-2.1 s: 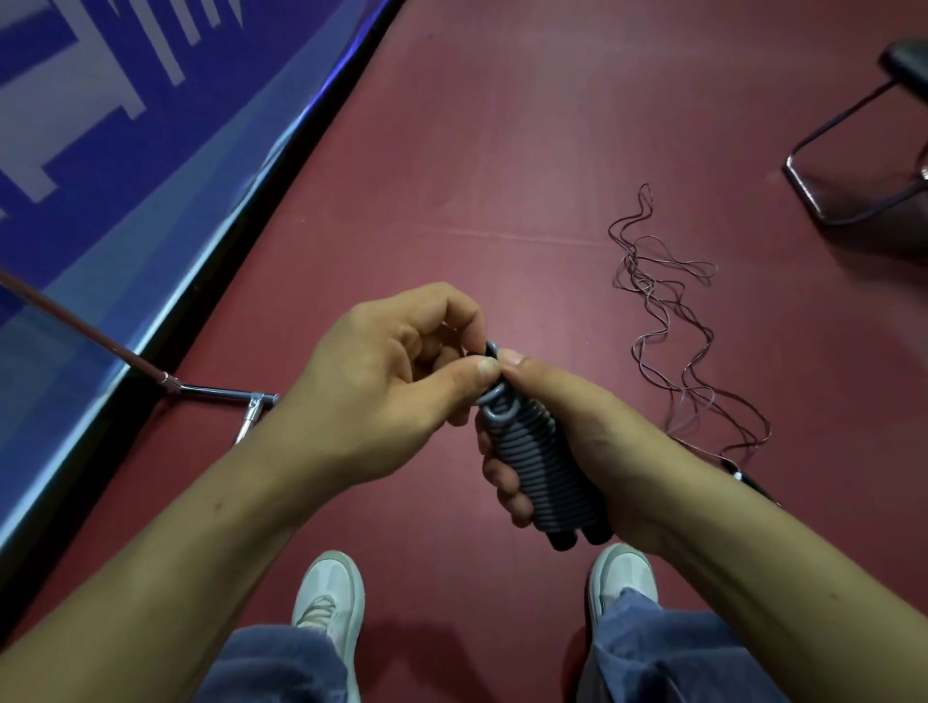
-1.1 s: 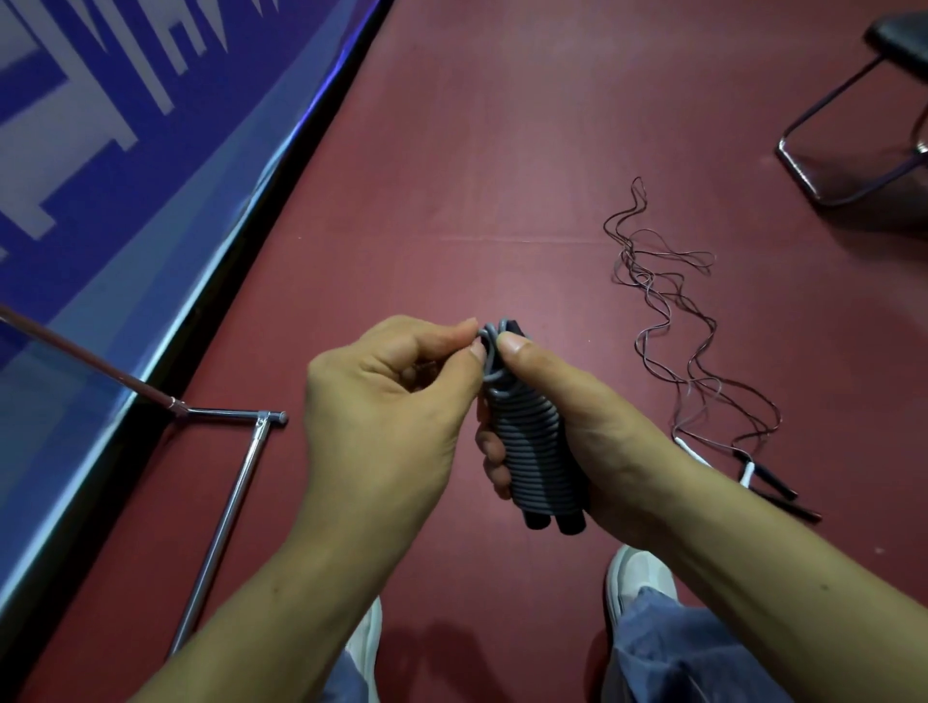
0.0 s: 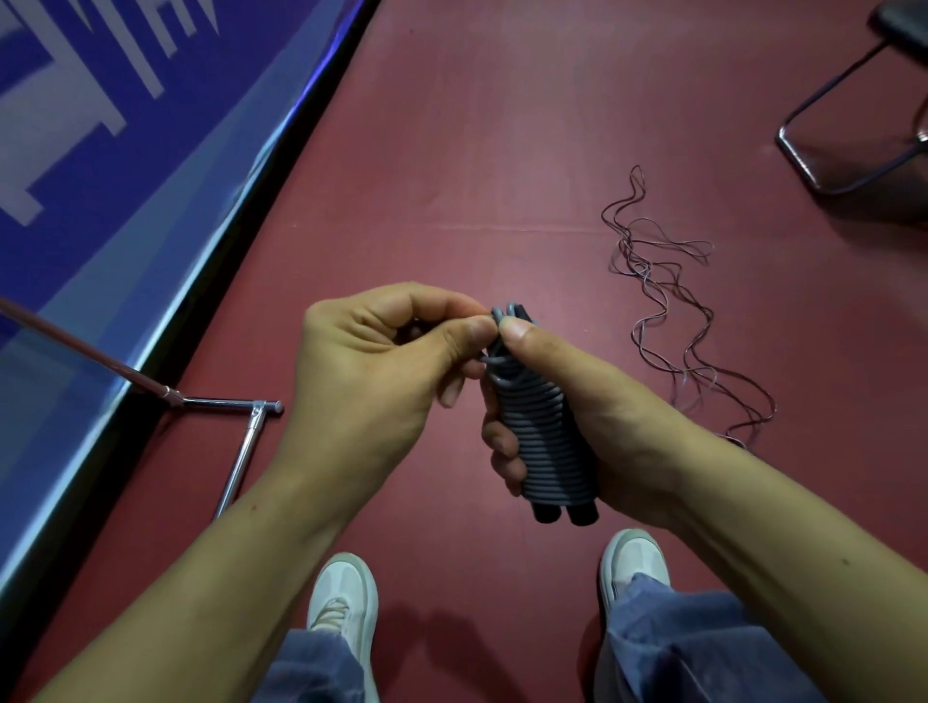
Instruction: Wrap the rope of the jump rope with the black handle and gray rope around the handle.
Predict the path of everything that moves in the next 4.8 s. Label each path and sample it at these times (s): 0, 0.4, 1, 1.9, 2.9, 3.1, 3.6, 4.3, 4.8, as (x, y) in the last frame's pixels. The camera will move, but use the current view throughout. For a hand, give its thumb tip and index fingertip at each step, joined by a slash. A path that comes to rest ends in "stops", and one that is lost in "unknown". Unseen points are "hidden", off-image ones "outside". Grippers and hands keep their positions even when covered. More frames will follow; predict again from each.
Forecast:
black-handled jump rope with gray cord: (536, 423) (530, 415) (531, 415) (538, 411) (553, 460) (553, 462) (540, 470) (524, 442) (518, 446)
left hand: (490, 313)/(488, 317) (482, 319)/(494, 294) (486, 327)/(494, 323) (488, 330)/(486, 320) (487, 365)/(493, 355) (489, 361)/(487, 370) (464, 324)/(467, 356) (428, 309)/(439, 322) (427, 298)/(434, 320)
right hand: (499, 330)/(481, 401) (496, 324)/(476, 385) (495, 332)/(491, 394) (504, 319)/(490, 381) (473, 385)/(500, 430) (475, 386)/(508, 432) (464, 387)/(500, 475) (490, 354)/(477, 453) (476, 360)/(476, 461)

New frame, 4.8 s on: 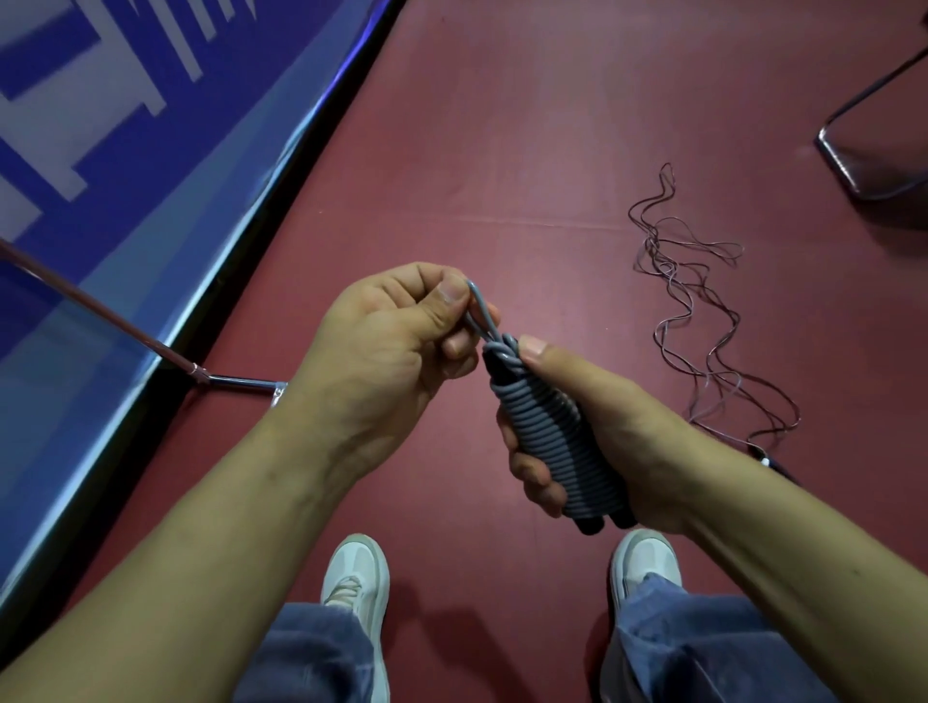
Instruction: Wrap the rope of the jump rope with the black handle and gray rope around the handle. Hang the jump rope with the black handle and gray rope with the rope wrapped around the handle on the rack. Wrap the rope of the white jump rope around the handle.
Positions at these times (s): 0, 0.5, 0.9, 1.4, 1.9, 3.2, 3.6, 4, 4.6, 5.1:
black-handled jump rope with gray cord: (548, 432) (538, 424) (512, 427) (497, 418) (330, 295) outside hidden hidden hidden hidden
left hand: (468, 281)/(473, 303) (440, 269)/(448, 285) (435, 259)/(455, 286) (409, 251)/(427, 276) (198, 38)/(229, 80) unknown
right hand: (514, 344)/(507, 444) (483, 329)/(504, 416) (474, 330)/(450, 373) (435, 341)/(426, 370) (233, 141)/(218, 238) unknown

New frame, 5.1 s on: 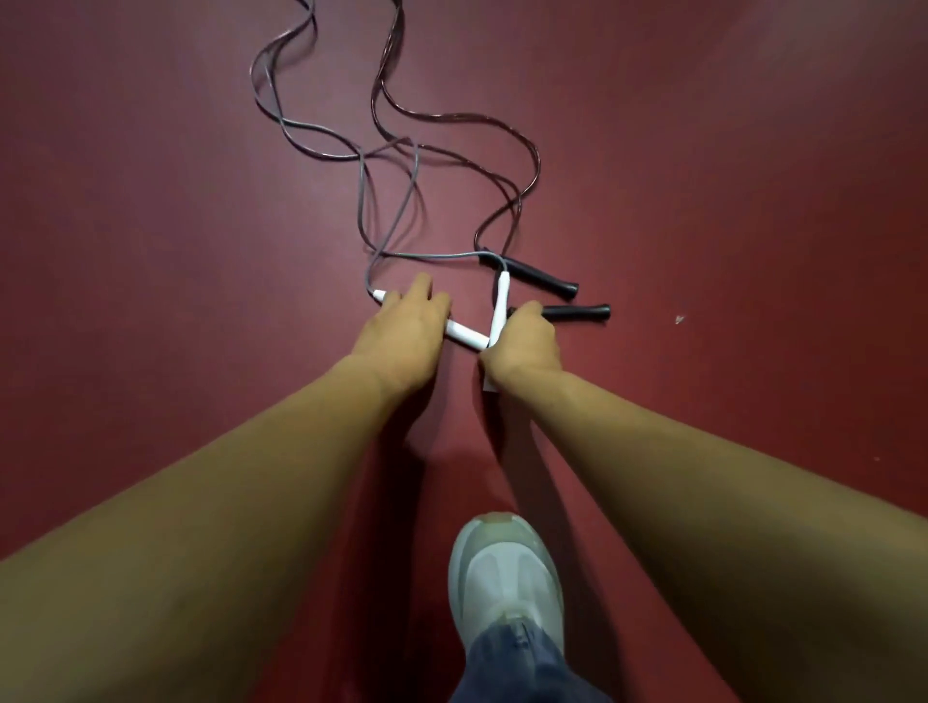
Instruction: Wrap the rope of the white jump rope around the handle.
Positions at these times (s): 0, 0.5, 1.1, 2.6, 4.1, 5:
white-handled jump rope: (478, 328) (312, 318) hidden hidden hidden hidden
left hand: (420, 330)/(433, 321) (292, 304)/(285, 300) unknown
right hand: (495, 346)/(517, 325) (355, 335)/(318, 312) unknown

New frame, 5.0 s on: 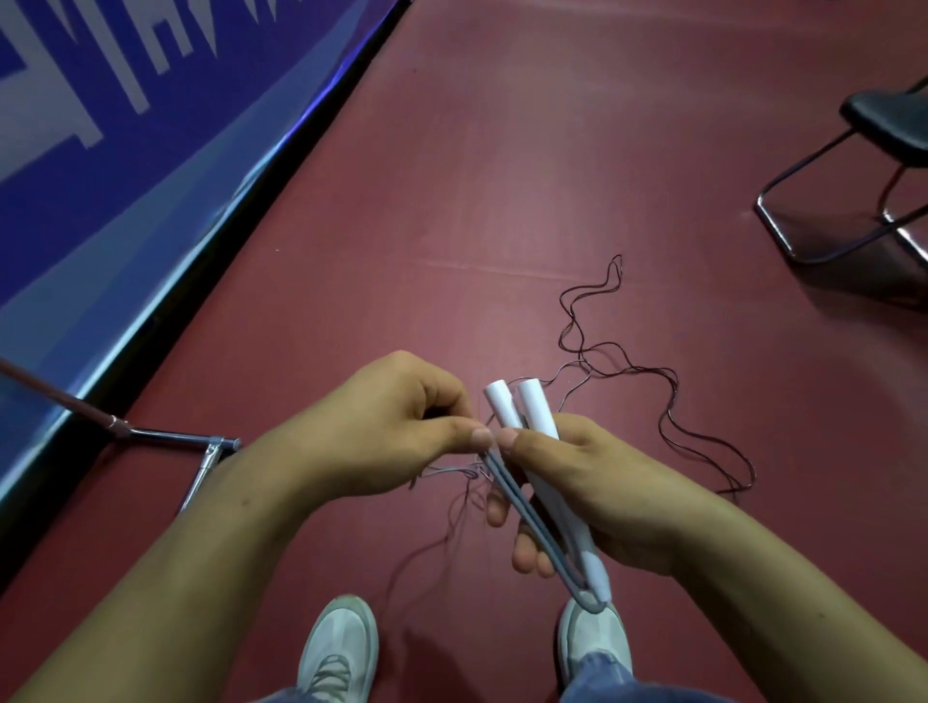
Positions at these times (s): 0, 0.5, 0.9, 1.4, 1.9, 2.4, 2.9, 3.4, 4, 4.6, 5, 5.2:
white-handled jump rope: (544, 478) (530, 443) (512, 455) (520, 465) (520, 468) (508, 485) (507, 498) (480, 545) (566, 417) (507, 456) (490, 519) (472, 560)
left hand: (494, 430)/(468, 444) (494, 447)/(426, 452) (472, 436)/(459, 448) (477, 410)/(469, 416) (481, 401)/(455, 429) (477, 419)/(467, 440) (483, 440)/(471, 447) (480, 474)/(447, 497) (505, 441)/(501, 476) (488, 481)/(491, 527) (473, 495)/(465, 518) (487, 525)/(499, 510)
right hand: (490, 434)/(487, 472) (471, 475)/(513, 487) (475, 473)/(526, 489) (485, 502)/(537, 511) (492, 497)/(513, 523) (478, 533)/(528, 544) (489, 554)/(542, 555) unknown

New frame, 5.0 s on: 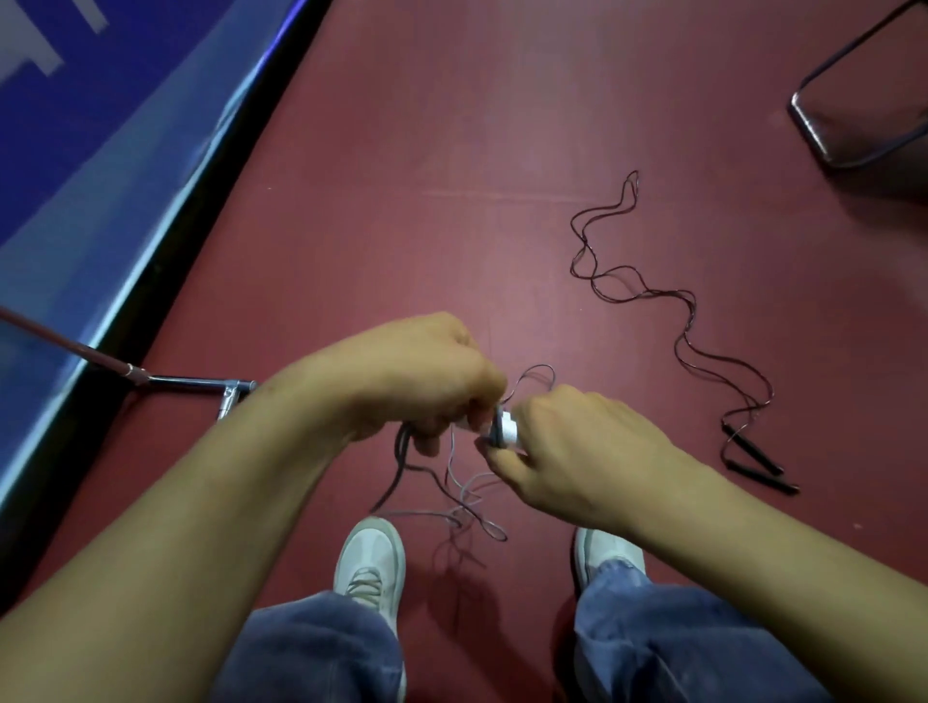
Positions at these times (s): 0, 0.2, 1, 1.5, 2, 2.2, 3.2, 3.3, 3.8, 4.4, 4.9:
white-handled jump rope: (505, 429) (488, 468) (507, 451) (584, 337) (573, 334) (554, 342) (567, 352) (563, 351) (561, 337) (560, 327) (543, 352)
left hand: (485, 406)/(479, 427) (501, 432)/(513, 417) (520, 406)/(501, 418) (553, 379)/(551, 396) (534, 377)/(518, 407) (567, 367)/(501, 410) (536, 322)/(488, 381) (534, 322)/(485, 380) (554, 328)/(495, 377) (546, 329)/(497, 384) (506, 353)/(483, 386)
right hand: (478, 442)/(531, 452) (465, 482)/(519, 485) (487, 483)/(537, 441) (534, 357)/(557, 381) (562, 366)/(558, 372) (542, 377)/(526, 381) (569, 288)/(543, 359) (565, 290)/(542, 365) (558, 304)/(549, 367) (540, 360)/(539, 347) (539, 374)/(570, 381)

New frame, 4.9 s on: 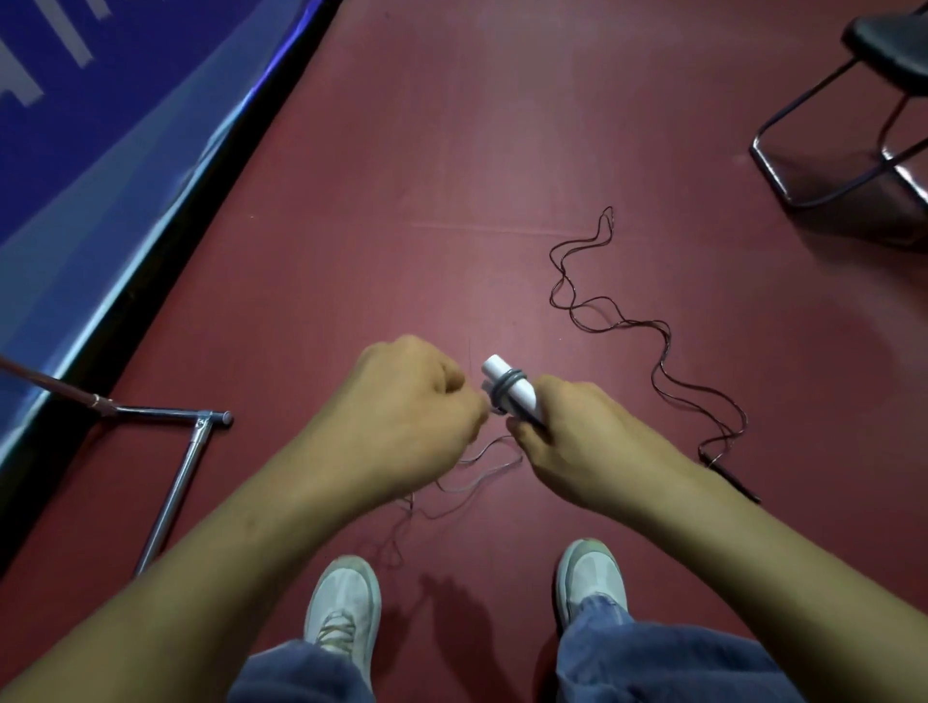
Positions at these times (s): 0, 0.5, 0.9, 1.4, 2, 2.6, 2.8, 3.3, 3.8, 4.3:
white-handled jump rope: (513, 393) (455, 468) (439, 496) (506, 405) (564, 333) (535, 382) (503, 427) (450, 503) (509, 429) (546, 347)
left hand: (476, 396)/(452, 430) (498, 383)/(448, 425) (497, 431)/(466, 436) (485, 410)/(542, 391) (518, 382)/(516, 431) (509, 366)/(496, 433) (509, 353)/(494, 420) (510, 404)/(469, 431) (483, 418)/(488, 446) (516, 398)/(530, 374)
right hand: (511, 414)/(541, 422) (431, 473)/(485, 500) (410, 529)/(494, 528) (497, 398)/(548, 473) (548, 367)/(562, 378) (523, 414)/(562, 430) (483, 446)/(522, 450) (428, 550)/(521, 528) (484, 484)/(521, 494) (523, 387)/(538, 353)

